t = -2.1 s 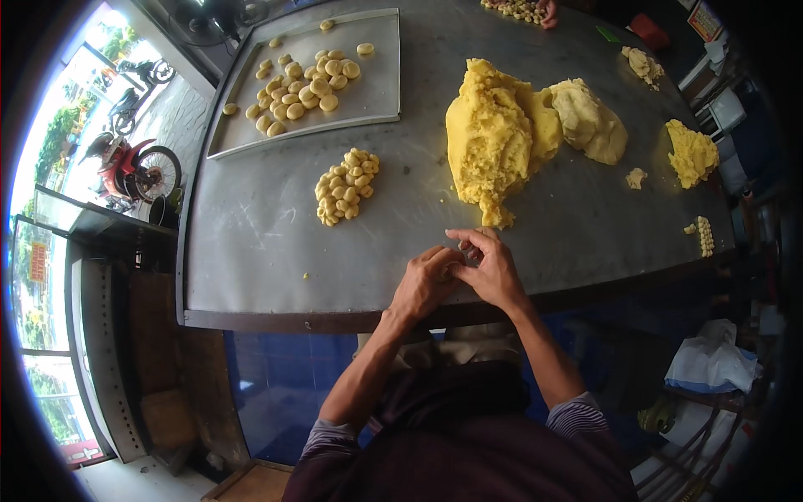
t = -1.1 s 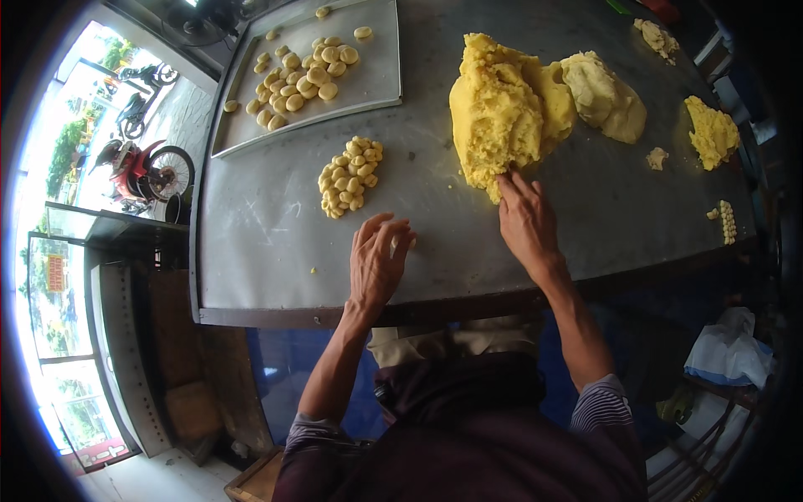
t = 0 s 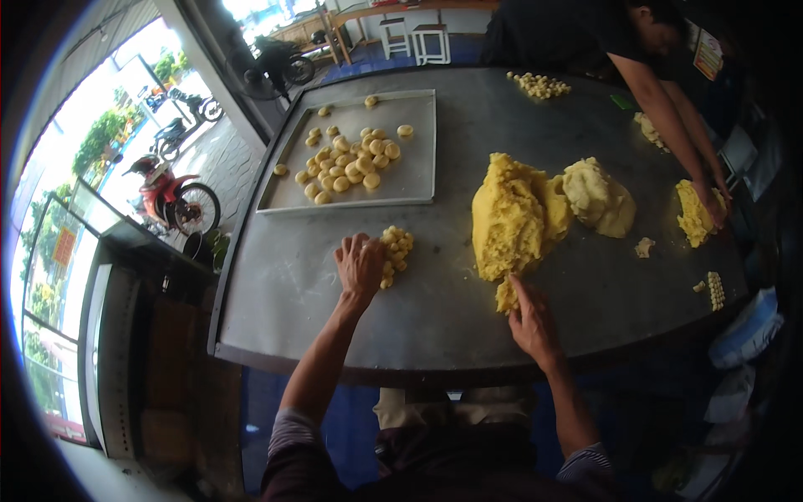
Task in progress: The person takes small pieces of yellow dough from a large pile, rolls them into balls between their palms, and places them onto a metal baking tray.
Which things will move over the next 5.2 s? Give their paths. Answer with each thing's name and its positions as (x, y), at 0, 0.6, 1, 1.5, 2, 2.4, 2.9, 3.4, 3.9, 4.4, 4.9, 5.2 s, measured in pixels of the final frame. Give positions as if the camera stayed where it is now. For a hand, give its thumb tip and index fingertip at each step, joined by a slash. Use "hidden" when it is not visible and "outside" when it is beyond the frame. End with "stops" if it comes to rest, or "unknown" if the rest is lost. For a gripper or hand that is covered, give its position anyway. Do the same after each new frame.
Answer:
small round dough wrapper: hidden hidden hidden hidden hidden (439, 321) (456, 322) (455, 330) (457, 322) (462, 326) (461, 315) (461, 308)
left hand: (380, 250)/(376, 242) (419, 315)/(417, 301) (459, 289)/(445, 269) (450, 293)/(445, 275) (432, 316)/(427, 302) (433, 308)/(435, 309) (461, 320)/(459, 313) (468, 331)/(462, 320) (474, 326)/(465, 318) (476, 330)/(468, 318) (475, 313)/(469, 321) (468, 310)/(468, 308)
right hand: (512, 313)/(516, 276) (516, 306)/(523, 279) (528, 307)/(525, 283) (541, 303)/(541, 278) (546, 301)/(541, 283) (538, 330)/(538, 302) (469, 334)/(462, 315) (462, 334)/(460, 312) (510, 311)/(512, 291) (491, 321)/(485, 300) (516, 297)/(516, 275) (520, 303)/(520, 283)

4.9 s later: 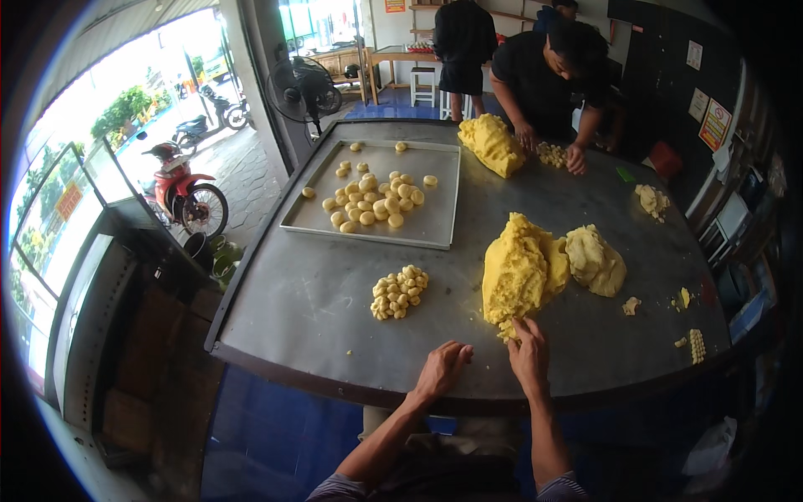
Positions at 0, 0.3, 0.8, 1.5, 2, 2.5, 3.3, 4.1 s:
small round dough wrapper: (460, 351) (461, 345) hidden hidden hidden (443, 355) hidden hidden
left hand: (473, 350)/(466, 358) (468, 346)/(467, 345) (459, 343)/(466, 339) (460, 348)/(461, 351) (458, 353)/(459, 346) (447, 327)/(439, 327) (418, 289)/(423, 273) (396, 269)/(399, 264)
right hand: (509, 341)/(512, 321) (512, 347)/(514, 329) (512, 355)/(513, 334) (510, 359)/(513, 337) (516, 344)/(522, 326) (512, 347)/(512, 323) stops

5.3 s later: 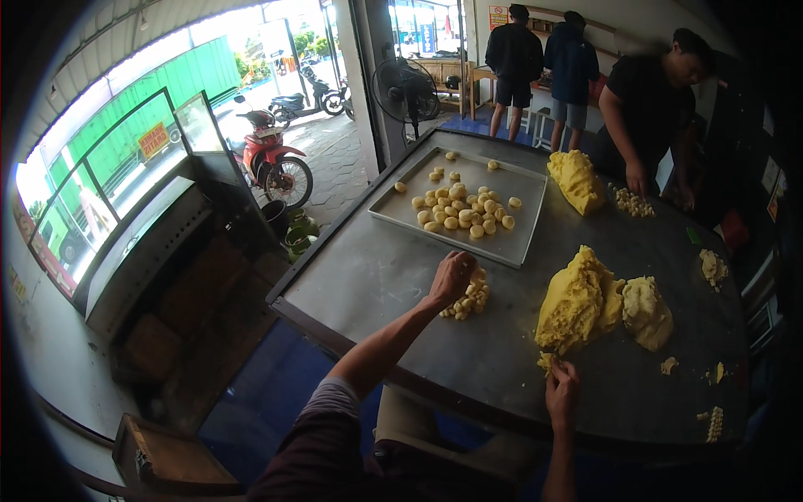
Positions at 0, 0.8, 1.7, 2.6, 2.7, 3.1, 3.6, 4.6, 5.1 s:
small round dough wrapper: hidden (425, 286) hidden hidden hidden hidden hidden (477, 353) (500, 363)
left hand: (475, 267)/(473, 261) (427, 288)/(425, 281) (419, 279)/(416, 277) (416, 305)/(414, 299) (431, 318)/(425, 305) (474, 352)/(468, 343) (491, 342)/(489, 336) (471, 340)/(475, 346) (497, 363)/(497, 359)
right hand: (550, 374)/(554, 358) (547, 371)/(550, 358) (540, 369)/(541, 359) (546, 372)/(557, 353) (545, 382)/(554, 364) (544, 375)/(544, 362) (559, 389)/(567, 368) (501, 363)/(504, 342) (504, 373)/(508, 354)

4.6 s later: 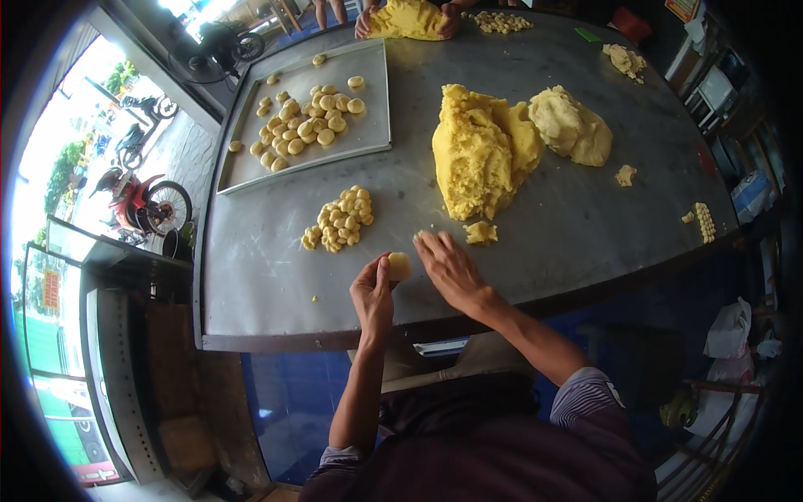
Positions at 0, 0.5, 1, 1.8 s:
small round dough wrapper: (398, 266) (428, 265) (425, 282) (431, 269)
left hand: (383, 258)/(393, 258) (426, 265)/(424, 259) (441, 281)/(435, 272) (452, 273)/(438, 261)
right hand: (431, 260)/(420, 237) (437, 276)/(428, 254) (429, 286)/(430, 269) (497, 246)/(492, 236)

